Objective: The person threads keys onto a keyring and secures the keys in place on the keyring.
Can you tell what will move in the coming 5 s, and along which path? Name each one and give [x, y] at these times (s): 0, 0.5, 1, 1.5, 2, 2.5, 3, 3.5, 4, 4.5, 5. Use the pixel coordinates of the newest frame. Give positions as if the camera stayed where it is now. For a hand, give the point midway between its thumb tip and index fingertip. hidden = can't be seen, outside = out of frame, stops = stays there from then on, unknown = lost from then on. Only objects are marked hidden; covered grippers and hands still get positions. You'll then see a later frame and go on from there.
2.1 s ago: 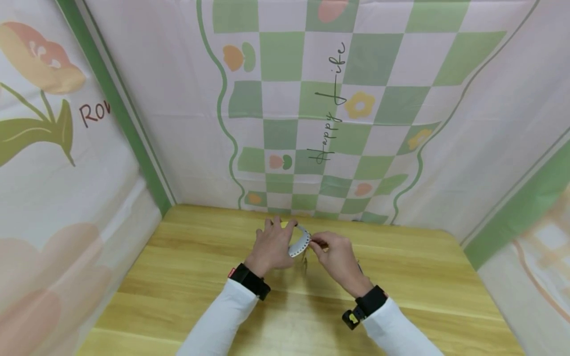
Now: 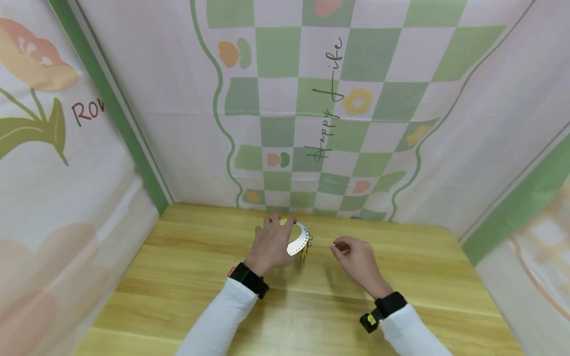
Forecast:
key with blue tag: [356, 266] [356, 266] [353, 265] [351, 257] [341, 251] [330, 252] [325, 252] [321, 255] [320, 256] [314, 264] [309, 263]
right hand: [344, 246] [366, 254] [374, 276] [368, 246] [358, 237] [344, 241] [339, 241] [336, 244] [337, 244] [330, 252] [324, 252]

